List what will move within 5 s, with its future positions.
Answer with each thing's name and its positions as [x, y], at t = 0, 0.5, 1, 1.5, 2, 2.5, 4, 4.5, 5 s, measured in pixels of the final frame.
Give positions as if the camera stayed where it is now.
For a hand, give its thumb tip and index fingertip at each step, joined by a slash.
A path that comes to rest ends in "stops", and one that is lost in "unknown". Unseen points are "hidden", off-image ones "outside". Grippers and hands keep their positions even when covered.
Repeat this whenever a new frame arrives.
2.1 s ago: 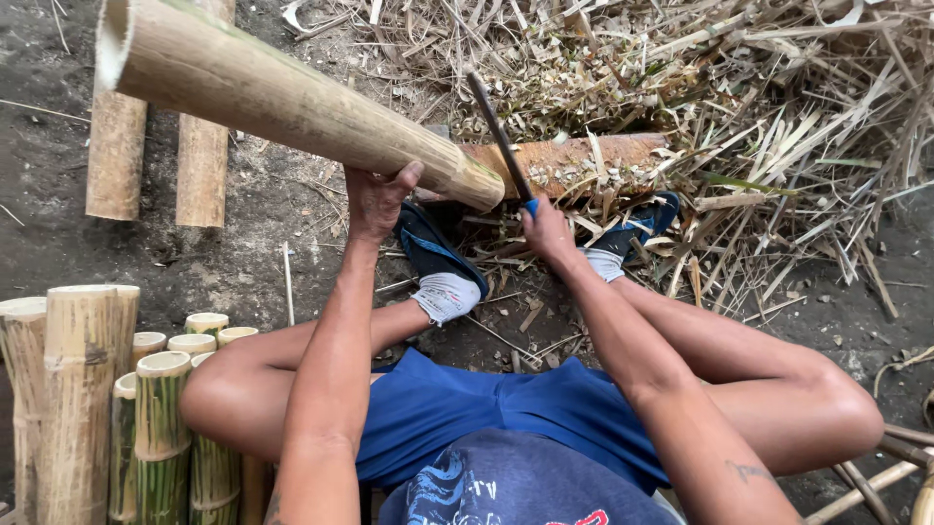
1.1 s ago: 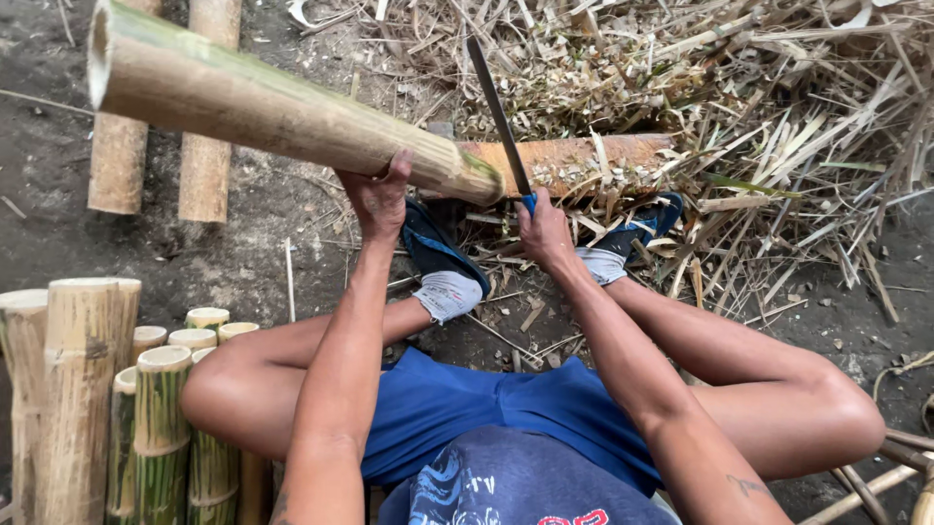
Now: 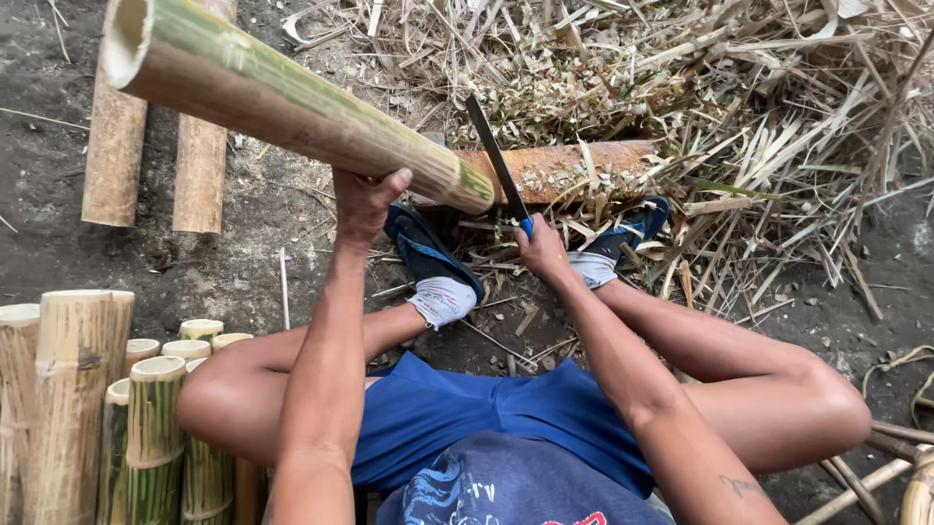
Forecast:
partly shaved bamboo tube: [299, 114] [279, 108] [274, 114] [273, 119] [278, 117] [290, 95] [277, 111] [291, 105] [289, 101]
machete with blue handle: [499, 166] [509, 107] [489, 110] [493, 108] [482, 109] [481, 150] [494, 110] [494, 166] [489, 152]
left hand: [407, 175]/[380, 130] [397, 144]/[306, 122] [389, 149]/[311, 129] [387, 157]/[321, 127] [388, 166]/[349, 127] [409, 148]/[321, 118] [392, 159]/[357, 122] [399, 156]/[318, 123] [406, 152]/[327, 120]
right hand: [519, 230]/[532, 227] [515, 198]/[526, 187] [507, 197]/[514, 195] [509, 194]/[518, 186] [514, 200]/[522, 195] [510, 220]/[522, 215] [511, 195]/[522, 186] [514, 229]/[524, 221] [512, 216]/[524, 208]

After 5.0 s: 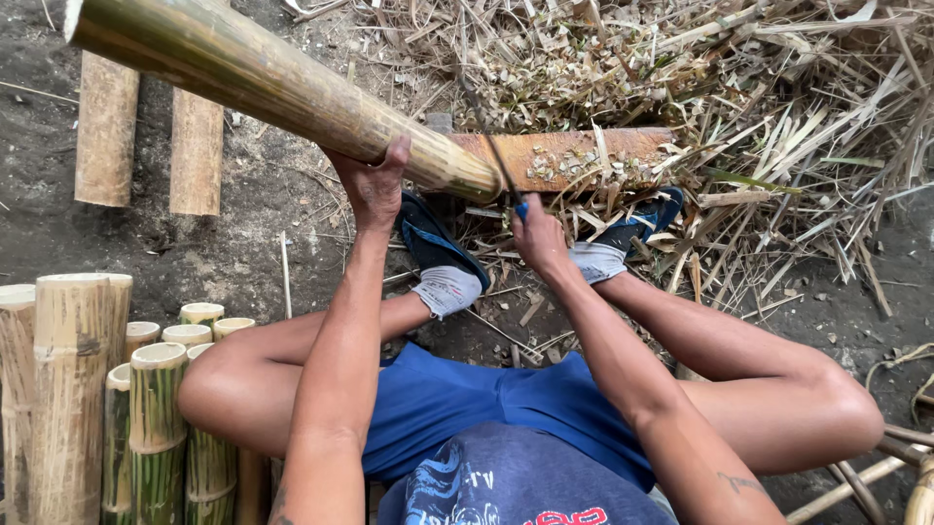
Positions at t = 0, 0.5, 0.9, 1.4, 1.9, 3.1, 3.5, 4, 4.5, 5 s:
partly shaved bamboo tube: [286, 92] [286, 108] [290, 112] [295, 88] [288, 81] [298, 96] [315, 100] [296, 97] [298, 97] [300, 106]
machete with blue handle: [492, 146] [493, 114] [499, 105] [495, 134] [495, 134] [508, 145] [508, 173] [523, 82] [499, 92] [521, 91]
left hand: [408, 147]/[326, 112] [401, 156]/[319, 127] [402, 159]/[327, 129] [418, 149]/[336, 109] [414, 132]/[314, 107] [414, 154]/[331, 112] [417, 143]/[329, 110] [409, 141]/[323, 110] [414, 135]/[321, 113] [408, 146]/[350, 112]
right hand: [514, 212]/[527, 204] [517, 206]/[527, 199] [519, 203]/[530, 191] [519, 212]/[532, 204] [511, 195]/[525, 190] [521, 212]/[533, 212] [515, 230]/[531, 228] [524, 191]/[536, 179] [514, 190]/[526, 181] [525, 184]/[538, 174]

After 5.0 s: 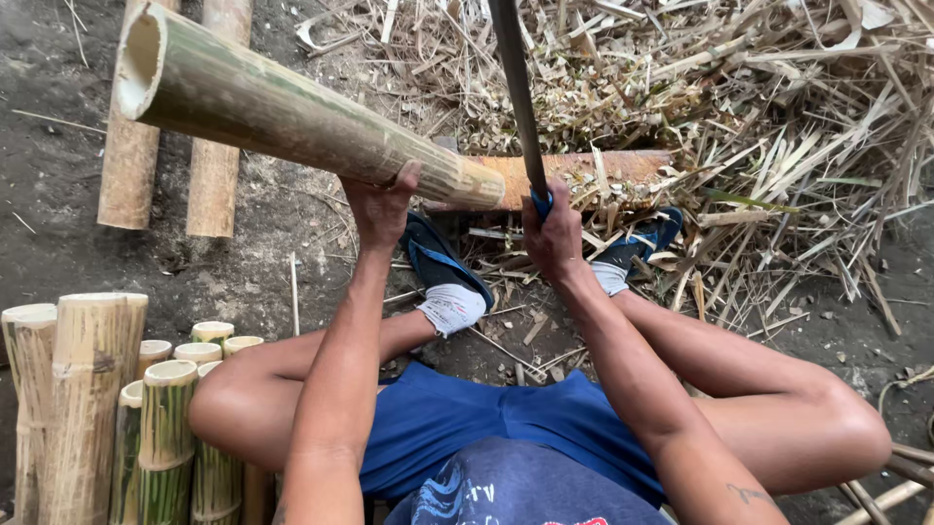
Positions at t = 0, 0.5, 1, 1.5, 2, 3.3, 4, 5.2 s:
partly shaved bamboo tube: [309, 127] [302, 127] [302, 134] [314, 124] [311, 132] [310, 151] [308, 137] [592, 218]
machete with blue handle: [522, 109] [508, 112] [505, 136] [493, 127] [509, 124] [515, 154] [507, 117] [597, 104]
left hand: [413, 164]/[357, 132] [410, 168]/[359, 134] [406, 167]/[313, 139] [421, 163]/[331, 134] [412, 165]/[329, 135] [420, 175]/[346, 146] [422, 175]/[374, 142] [536, 212]/[553, 225]
right hand: [528, 199]/[540, 190] [521, 206]/[533, 200] [527, 221]/[536, 216] [515, 204]/[523, 204] [524, 198]/[539, 190] [530, 225]/[542, 220] [528, 211]/[540, 209] [582, 255]/[589, 226]

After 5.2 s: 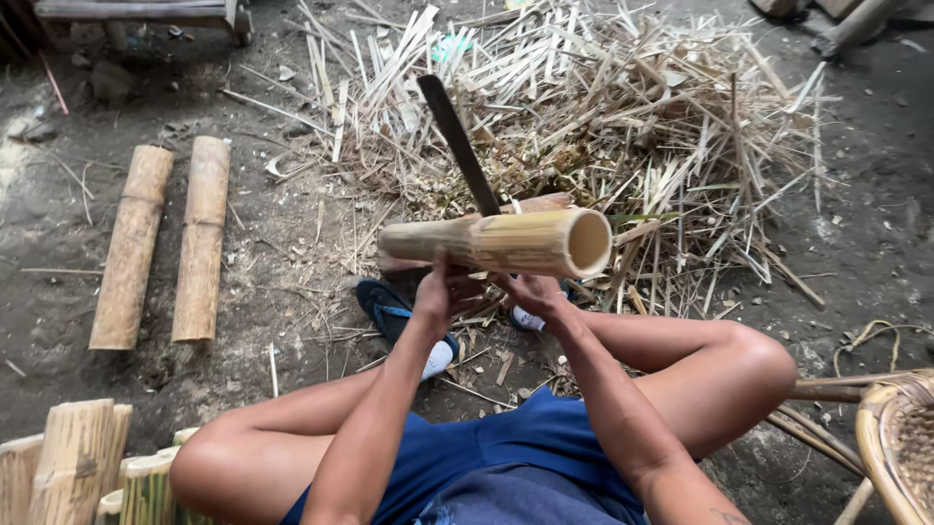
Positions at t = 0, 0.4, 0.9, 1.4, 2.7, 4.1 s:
partly shaved bamboo tube: [492, 244] [468, 247] [272, 204] [239, 200] [268, 227] [252, 214]
machete with blue handle: [464, 157] [434, 153] [436, 215] [416, 217] [436, 223] [434, 208]
left hand: [443, 249]/[467, 260] [514, 267]/[458, 217] [341, 209]/[251, 205] [302, 205]/[224, 214] [325, 235]/[259, 230] [328, 231]/[292, 205]
right hand: [489, 273]/[494, 252] [477, 269]/[480, 246] [462, 275]/[470, 259] [448, 268]/[459, 258] [462, 279]/[472, 272] [458, 254]/[470, 251]

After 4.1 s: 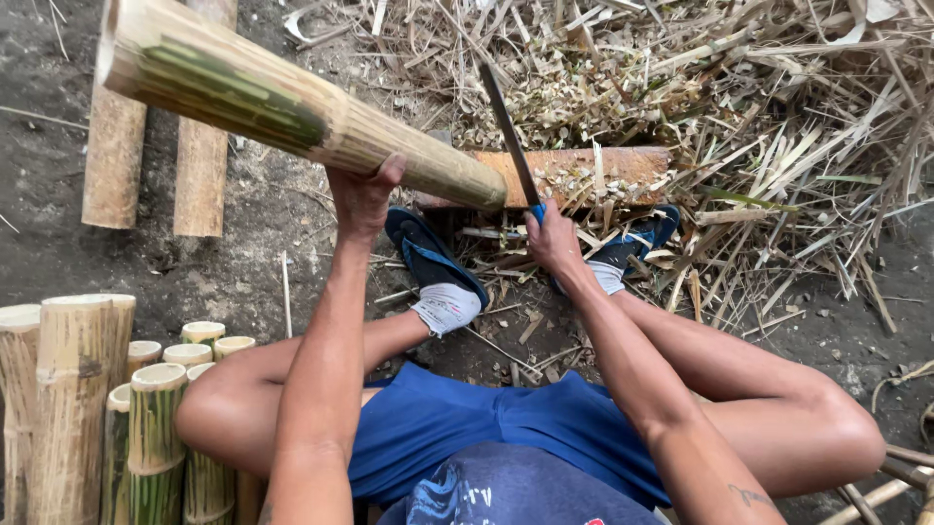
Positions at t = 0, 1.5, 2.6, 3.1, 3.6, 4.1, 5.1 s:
partly shaved bamboo tube: [309, 117] [302, 109] [292, 126] [297, 121] [298, 122] [300, 125] [287, 126]
machete with blue handle: [512, 143] [513, 107] [507, 155] [516, 111] [510, 104] [517, 106] [489, 143]
left hand: [399, 161]/[357, 113] [405, 155]/[357, 116] [379, 159]/[309, 124] [395, 155]/[318, 126] [398, 158]/[333, 126] [398, 168]/[357, 128] [386, 158]/[311, 133]

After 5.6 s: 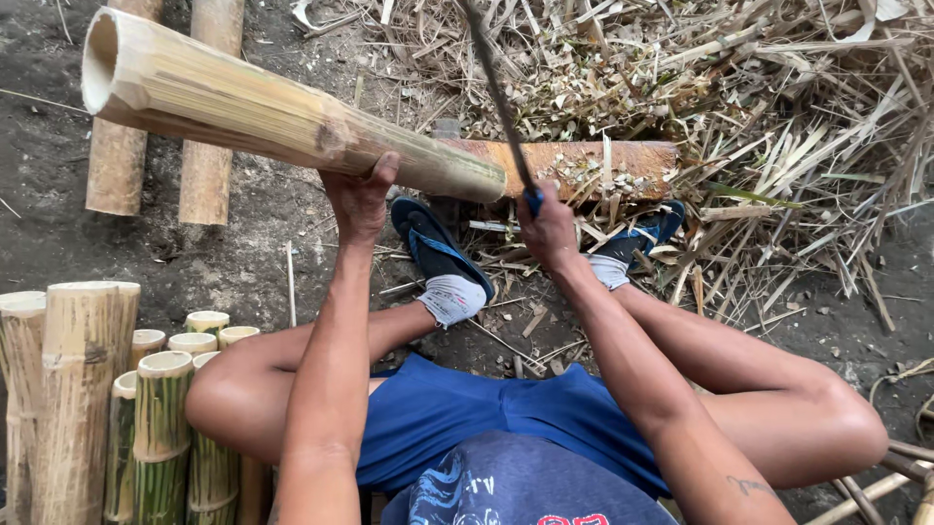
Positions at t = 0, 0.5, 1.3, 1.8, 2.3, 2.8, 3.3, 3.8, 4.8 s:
machete with blue handle: [502, 108] [510, 109] [538, 112] [511, 109] [499, 107] [508, 149] [530, 108] [517, 105] [517, 154]
left hand: [392, 161]/[342, 127] [391, 166]/[357, 126] [401, 153]/[332, 126] [404, 157]/[357, 125] [407, 165]/[377, 127] [385, 156]/[326, 125] [400, 158]/[370, 123] [404, 164]/[381, 126] [401, 153]/[344, 117]
right hand: [523, 197]/[532, 196] [526, 199]/[533, 197] [537, 199]/[549, 189] [527, 201]/[539, 196] [529, 196]/[536, 196] [525, 217]/[539, 214] [532, 190]/[540, 186] [525, 192]/[537, 189] [528, 216]/[543, 208]

